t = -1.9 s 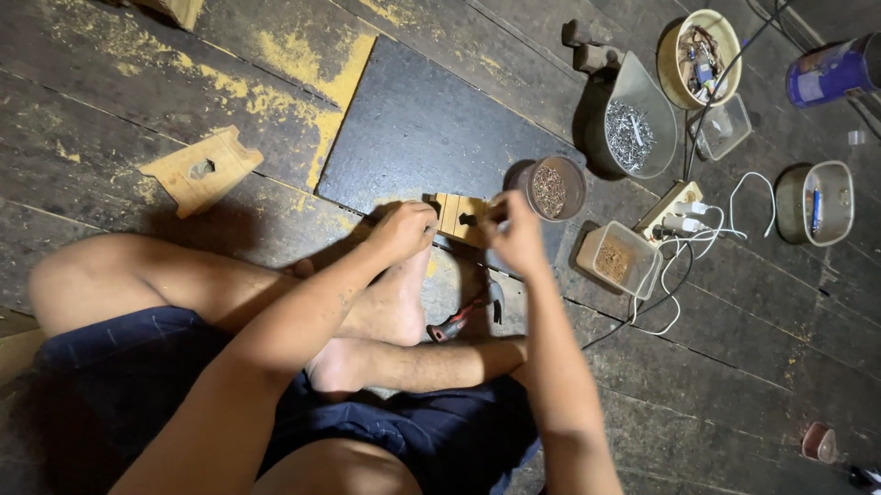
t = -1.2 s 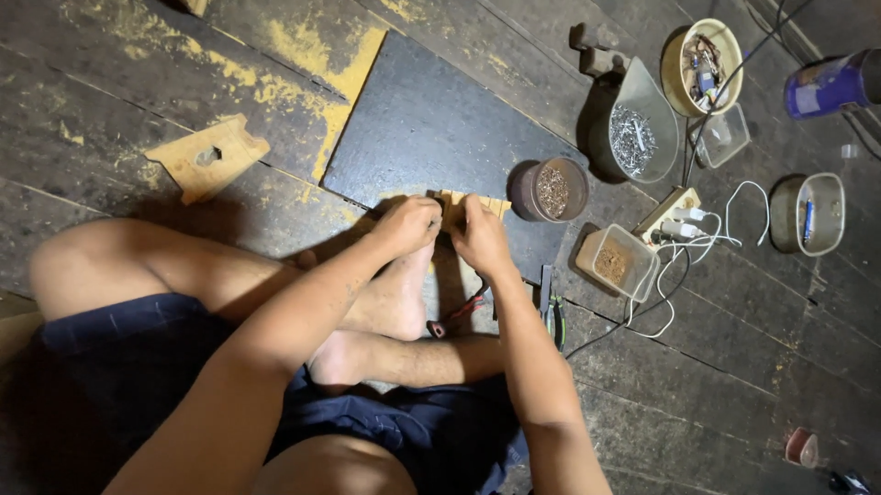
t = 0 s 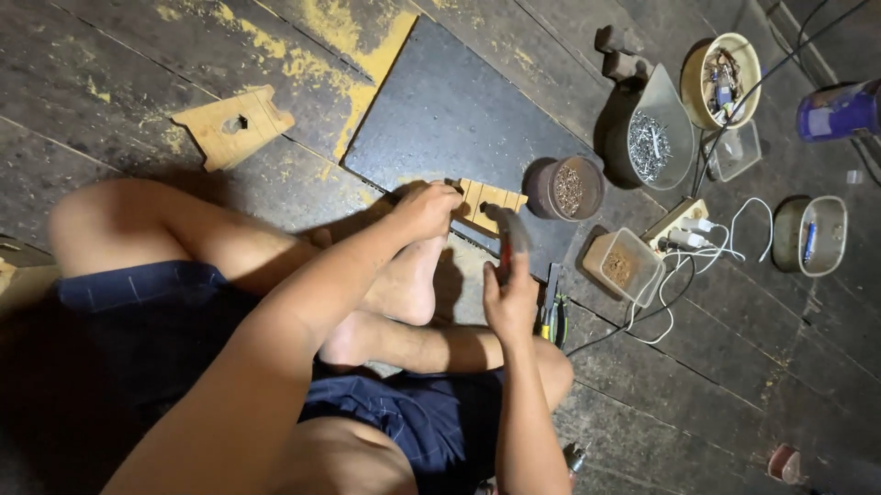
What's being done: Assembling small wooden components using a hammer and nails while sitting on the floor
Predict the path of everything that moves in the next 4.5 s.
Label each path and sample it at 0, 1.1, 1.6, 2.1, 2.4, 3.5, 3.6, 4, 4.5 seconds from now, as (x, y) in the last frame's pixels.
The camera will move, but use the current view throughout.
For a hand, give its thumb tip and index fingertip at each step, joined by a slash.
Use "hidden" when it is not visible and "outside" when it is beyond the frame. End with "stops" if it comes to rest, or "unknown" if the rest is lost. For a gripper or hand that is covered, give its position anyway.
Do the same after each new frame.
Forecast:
claw hammer with red and black handle: (508, 247) (500, 241) (489, 238) (479, 241) (500, 294) (491, 297) stops
left hand: (451, 210)/(445, 213) (440, 205)/(447, 208) (442, 205)/(447, 209) (440, 208)/(436, 211) (450, 213)/(444, 209) (458, 222)/(485, 177) stops
right hand: (489, 267)/(511, 240) (478, 262)/(485, 254) (477, 268)/(481, 235) (469, 274)/(478, 246) (488, 305)/(501, 275) (568, 184)/(568, 183) (577, 189)/(576, 185) (499, 231)/(499, 224) (488, 227)/(491, 224)

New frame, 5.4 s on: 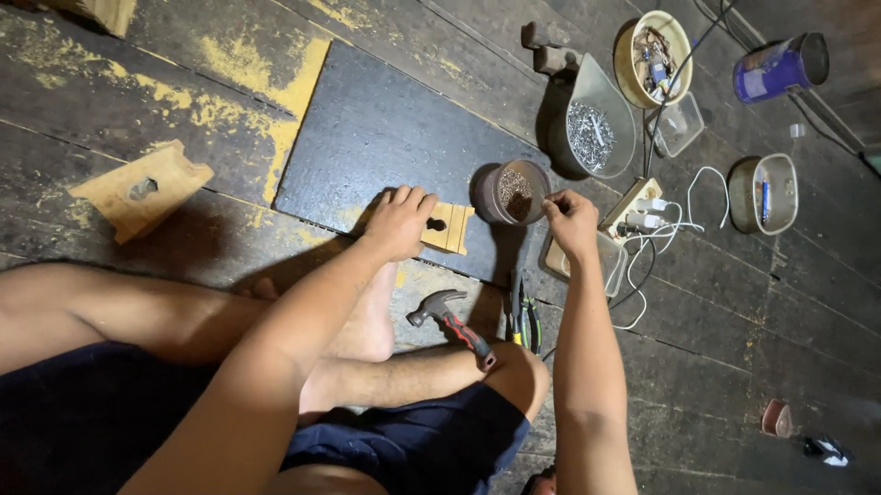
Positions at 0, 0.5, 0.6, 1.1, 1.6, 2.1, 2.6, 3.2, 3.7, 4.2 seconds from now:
claw hammer with red and black handle: (456, 325) (456, 325) (456, 325) (456, 325) (456, 325) (456, 325) (456, 325) (482, 276) (458, 263) (457, 264)
left hand: (415, 244)/(432, 199) (414, 242)/(431, 198) (415, 238)/(432, 195) (423, 240)/(436, 194) (417, 231)/(435, 194) (419, 228)/(437, 193) (418, 237)/(436, 194) (417, 232)/(434, 190) (420, 224)/(435, 193) (420, 223)/(434, 194)
right hand: (546, 207)/(545, 206) (531, 208)/(532, 209) (505, 218)/(503, 218) (448, 244)/(452, 240) (443, 243)/(450, 239) (446, 244)/(452, 239) (447, 258)/(467, 256) (460, 299)/(484, 260) (448, 285)/(457, 252) (443, 290)/(454, 253)

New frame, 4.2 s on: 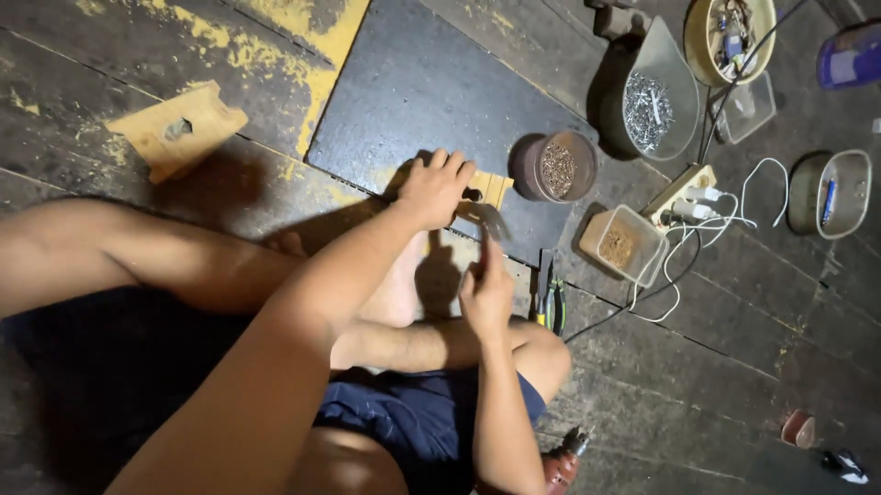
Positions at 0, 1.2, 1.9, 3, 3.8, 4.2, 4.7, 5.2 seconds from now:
small wooden box with keyhole cutouts: (479, 194) (474, 196) (482, 208) (451, 204) (448, 210) (452, 211) stops
claw hammer with red and black handle: (487, 245) (525, 288) hidden (568, 315) stops
wooden panel with keyhole cutout: (178, 129) (178, 129) (178, 129) (463, 201) (466, 204) stops
left hand: (451, 197)/(469, 167) (448, 219)/(464, 169) (401, 216)/(395, 134) (434, 217)/(460, 173) (431, 217)/(461, 179) (438, 221)/(465, 184) (446, 216)/(465, 181) (444, 216)/(468, 181)
right hand: (469, 269)/(486, 233) (510, 307)/(531, 269) (466, 247)/(508, 209) (543, 176)/(549, 154) (551, 166)/(555, 163) (553, 169)/(554, 162) (529, 195)/(535, 187) (470, 221)/(484, 220)

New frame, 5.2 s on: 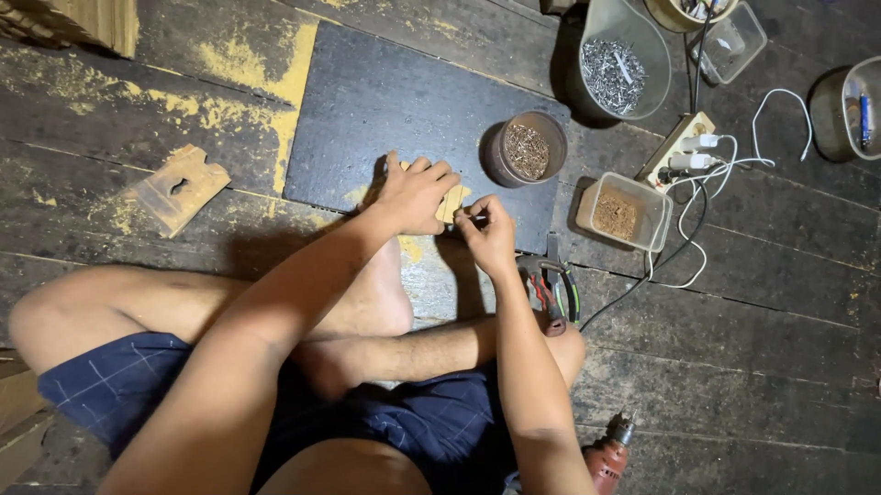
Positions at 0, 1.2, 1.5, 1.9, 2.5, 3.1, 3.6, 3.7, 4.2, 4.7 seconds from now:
small wooden box with keyhole cutouts: (443, 210) (445, 208) (443, 207) (442, 208) (445, 205) (446, 207) (448, 203) (450, 205) (436, 198) (450, 181)
claw hammer with red and black handle: (541, 292) (537, 261) (492, 252) (481, 244) (497, 245) (484, 248) (499, 241) (487, 247) (540, 274) (535, 288)
wooden panel with keyhole cutout: (438, 199) (440, 201) (440, 198) (440, 197) (444, 195) (445, 196) (448, 193) (449, 195) (434, 185) (447, 179)
left hand: (435, 222)/(450, 184) (439, 223)/(453, 183) (439, 223)/(453, 181) (439, 224)/(451, 182) (438, 221)/(450, 181) (439, 222)/(451, 184) (439, 223)/(452, 181) (442, 222)/(456, 181) (425, 206)/(455, 198) (428, 221)/(433, 161)
right hand: (459, 221)/(471, 216) (516, 276)/(536, 249) (471, 272)/(501, 242) (466, 269)/(482, 235) (469, 271)/(498, 243) (463, 275)/(483, 240) (476, 270)/(486, 246) (469, 273)/(479, 245) (531, 288)/(533, 267) (554, 139)/(549, 130)

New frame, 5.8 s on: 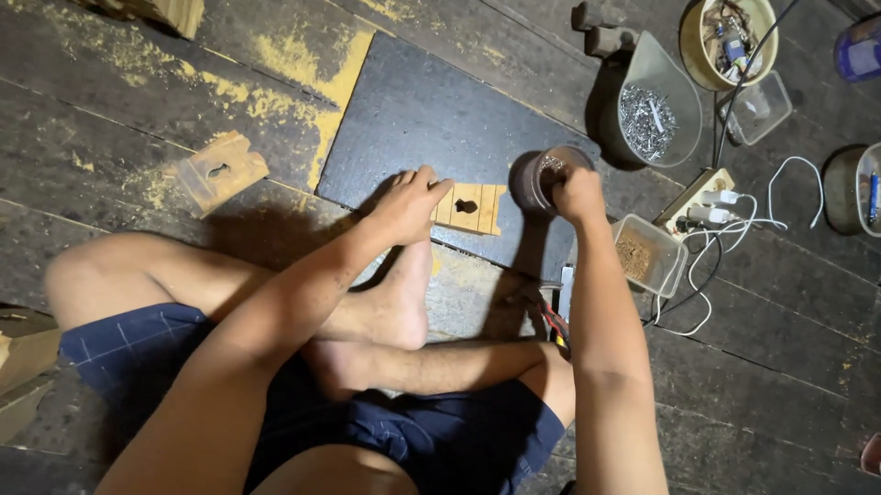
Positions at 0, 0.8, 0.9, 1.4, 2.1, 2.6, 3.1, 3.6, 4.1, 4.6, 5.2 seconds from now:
right hand: (561, 184)/(559, 180) (555, 190)/(555, 181) (537, 195)/(540, 185) (462, 219)/(469, 209) (459, 217)/(467, 213) (461, 219)/(470, 216) (459, 220)/(466, 216) (460, 221)/(471, 215) (483, 235)/(507, 209) (489, 233)/(499, 230) (483, 236)/(508, 223)

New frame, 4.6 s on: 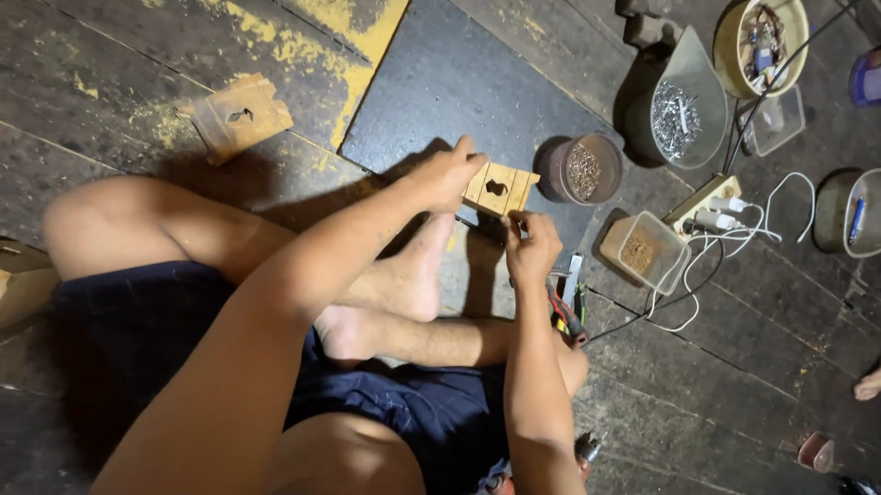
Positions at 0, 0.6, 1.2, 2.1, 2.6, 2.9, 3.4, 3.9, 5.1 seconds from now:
small wooden box with keyhole cutouts: (496, 194) (496, 194) (498, 190) (502, 189) (504, 192) (504, 187) (498, 185) (506, 183) (477, 170)
claw hammer with red and black handle: (563, 311) (563, 311) (553, 288) (499, 224) (501, 225) (501, 224) (499, 221) (517, 221) (512, 299)
wooden panel with keyhole cutout: (496, 187) (496, 187) (498, 185) (502, 183) (504, 185) (504, 180) (498, 179) (507, 178) (479, 157)
left hand: (451, 197)/(484, 158) (450, 197)/(480, 159) (453, 190)/(482, 159) (449, 197)/(481, 159) (453, 195)/(484, 163) (461, 188)/(486, 159) (458, 182)/(480, 158) (458, 190)/(486, 156) (471, 138)/(512, 124)
right hand: (502, 218)/(513, 216) (497, 220)/(524, 211) (548, 287)/(556, 294) (488, 249)/(497, 214) (492, 251)/(501, 211) (489, 253)/(503, 217) (491, 255)/(499, 217) (506, 251)/(515, 230) (588, 219)/(600, 197)

